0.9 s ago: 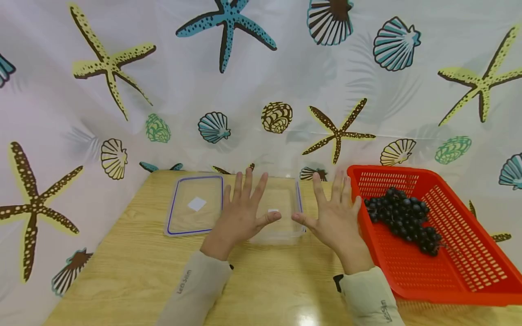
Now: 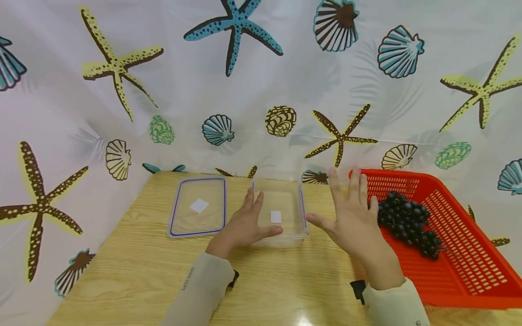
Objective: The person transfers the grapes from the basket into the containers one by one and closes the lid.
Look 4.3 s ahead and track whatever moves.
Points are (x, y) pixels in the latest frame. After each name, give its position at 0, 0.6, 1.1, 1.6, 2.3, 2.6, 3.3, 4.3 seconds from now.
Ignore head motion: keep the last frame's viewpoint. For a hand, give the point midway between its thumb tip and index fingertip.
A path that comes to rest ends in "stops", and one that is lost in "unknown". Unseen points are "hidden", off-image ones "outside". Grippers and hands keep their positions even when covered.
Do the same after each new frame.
plump bunch of dark grapes: (409, 215) (409, 215) (409, 215) (409, 215) (404, 222) (414, 222) (424, 208) (408, 195)
right hand: (300, 187) (334, 175) (360, 167) (362, 176) (371, 202) (378, 199) (393, 185) (384, 162)

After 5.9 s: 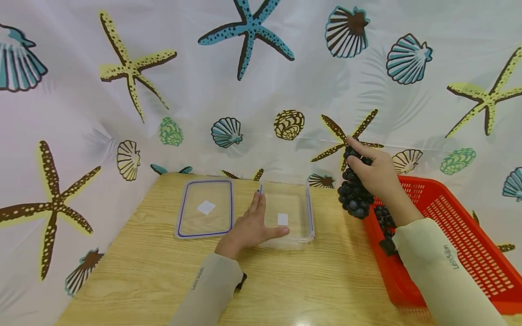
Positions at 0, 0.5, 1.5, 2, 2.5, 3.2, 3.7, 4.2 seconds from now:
plump bunch of dark grapes: (356, 187) (317, 189) (277, 209) stops
right hand: (324, 147) (294, 152) (264, 184) (260, 194) (262, 190) (261, 191) (264, 192) (284, 177)

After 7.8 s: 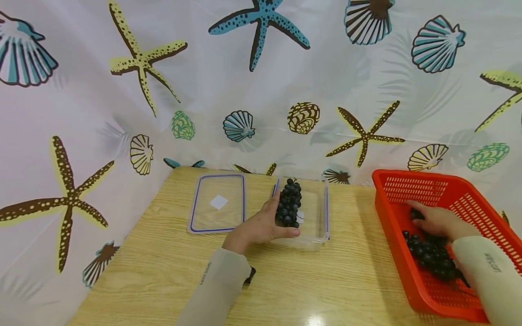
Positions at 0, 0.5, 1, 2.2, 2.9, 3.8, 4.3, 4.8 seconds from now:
small bunch of dark grapes: (425, 223) (424, 224) hidden (424, 225) (422, 223) (427, 208) (406, 203) (376, 193)

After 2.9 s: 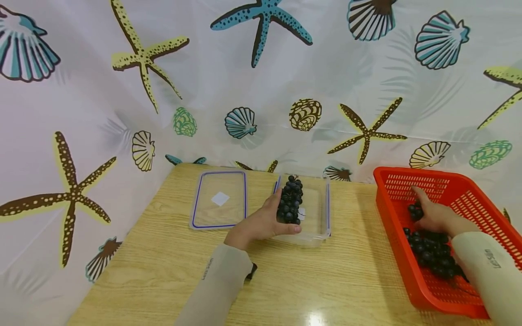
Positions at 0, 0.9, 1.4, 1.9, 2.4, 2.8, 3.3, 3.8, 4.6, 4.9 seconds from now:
small bunch of dark grapes: (423, 220) (428, 205) (407, 200) (377, 189) (343, 187) (325, 194) (307, 199) (310, 203) stops
right hand: (384, 202) (380, 179) (360, 172) (338, 164) (311, 162) (300, 169) (292, 170) (293, 178) (286, 187) (289, 184)

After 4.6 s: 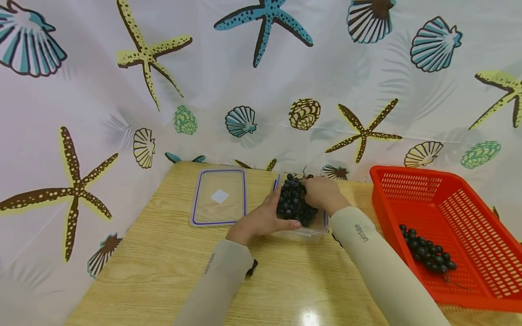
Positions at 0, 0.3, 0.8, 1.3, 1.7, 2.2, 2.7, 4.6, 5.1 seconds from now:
long bunch of dark grapes: (427, 250) (427, 250) (427, 250) (427, 250) (427, 250) (427, 250) (427, 250) (437, 231) (442, 225)
right hand: (285, 185) (288, 182) (290, 171) (282, 178) (287, 172) (308, 168) (348, 179) (391, 217) (396, 208)

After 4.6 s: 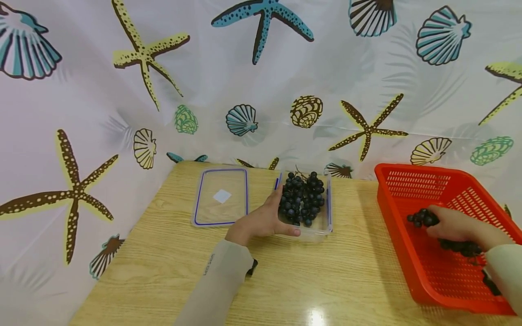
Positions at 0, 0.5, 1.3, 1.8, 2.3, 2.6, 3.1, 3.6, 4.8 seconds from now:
long bunch of dark grapes: (445, 232) (451, 225) (443, 207) (433, 201) (408, 194) (386, 195) (356, 196) (323, 204) (305, 213)
right hand: (396, 216) (402, 207) (396, 193) (385, 188) (364, 185) (347, 186) (320, 184) (295, 195) (271, 210)

